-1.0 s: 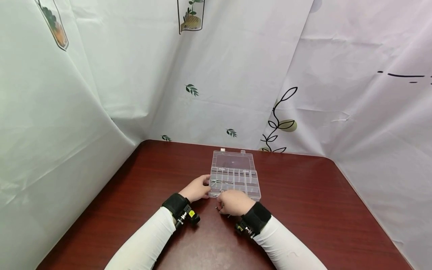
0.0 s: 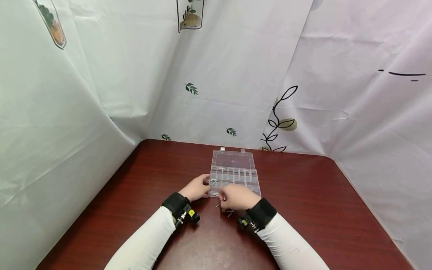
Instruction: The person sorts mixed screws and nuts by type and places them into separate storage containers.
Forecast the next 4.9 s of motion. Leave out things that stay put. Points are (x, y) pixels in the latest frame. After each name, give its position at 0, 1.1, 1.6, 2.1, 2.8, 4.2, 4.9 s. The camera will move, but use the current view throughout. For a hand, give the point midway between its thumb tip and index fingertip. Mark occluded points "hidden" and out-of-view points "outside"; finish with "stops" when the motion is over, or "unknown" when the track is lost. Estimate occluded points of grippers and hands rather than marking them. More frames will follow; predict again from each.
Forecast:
small silver nut: (221, 205) (240, 180) hidden hidden hidden hidden hidden
right hand: (225, 205) (243, 183) (243, 183) (234, 187) (230, 206) (231, 208) (232, 196)

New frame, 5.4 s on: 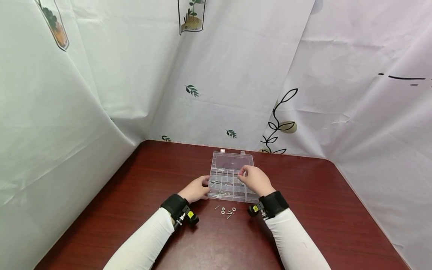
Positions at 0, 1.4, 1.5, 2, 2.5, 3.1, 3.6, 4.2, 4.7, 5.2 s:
silver hex nut: (223, 208) (223, 208) (223, 208) (223, 208) (223, 208) (222, 208) (224, 197) (241, 179) (244, 183) hidden
right hand: (241, 180) (242, 182) (240, 182) (225, 201) (225, 212) (225, 212) (228, 198) (245, 182) stops

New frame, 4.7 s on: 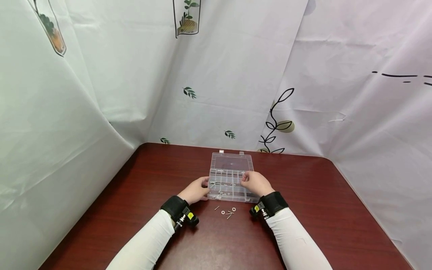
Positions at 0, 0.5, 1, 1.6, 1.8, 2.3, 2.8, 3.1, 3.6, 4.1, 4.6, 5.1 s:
thin silver screw: (230, 211) (230, 211) (230, 211) (230, 211) (230, 211) (229, 212) (231, 206) (235, 191) (240, 190) (241, 191) hidden hidden
thin silver screw: (229, 214) (229, 214) (229, 214) (229, 214) (230, 215) (229, 216) (230, 216) (240, 208) stops
right hand: (244, 185) (244, 184) (238, 190) (235, 215) (235, 216) (234, 218) (236, 210) (240, 196) (244, 193) (244, 193) (243, 193) (243, 204)

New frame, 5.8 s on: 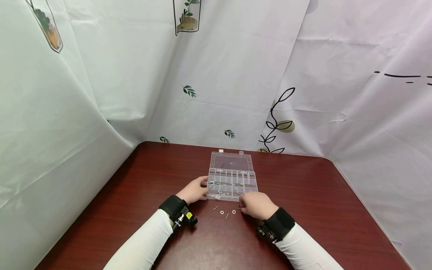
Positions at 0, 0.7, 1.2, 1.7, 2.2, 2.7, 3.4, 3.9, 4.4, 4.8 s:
thin silver screw: (241, 208) (241, 209) (243, 203) (246, 181) (244, 185) (243, 188) hidden hidden hidden hidden
right hand: (245, 212) (246, 213) (247, 206) (248, 184) (246, 187) (246, 190) (240, 192) (232, 210) (231, 217) (231, 218)

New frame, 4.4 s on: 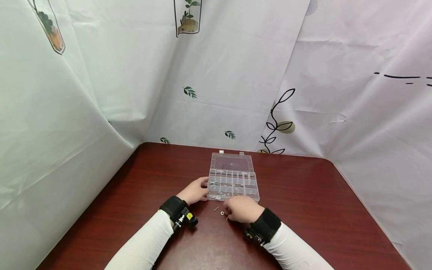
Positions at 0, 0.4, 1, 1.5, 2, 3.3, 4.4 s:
thin silver screw: (227, 218) (226, 217) (226, 212) (235, 190) (240, 186) hidden hidden
right hand: (231, 218) (232, 219) (231, 216) (239, 194) (243, 189) (235, 197) (219, 214)

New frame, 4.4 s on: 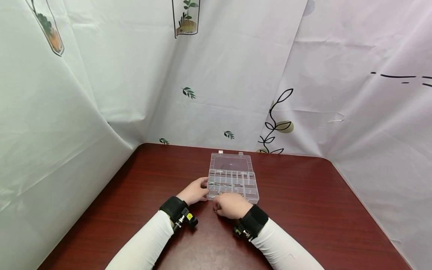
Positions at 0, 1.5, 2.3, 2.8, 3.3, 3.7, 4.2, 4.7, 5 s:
thin silver screw: (215, 208) (226, 191) (240, 187) (240, 190) hidden hidden hidden hidden hidden
right hand: (219, 214) (227, 195) (242, 190) (242, 192) (240, 191) (232, 198) (235, 215) (237, 214) (239, 215)

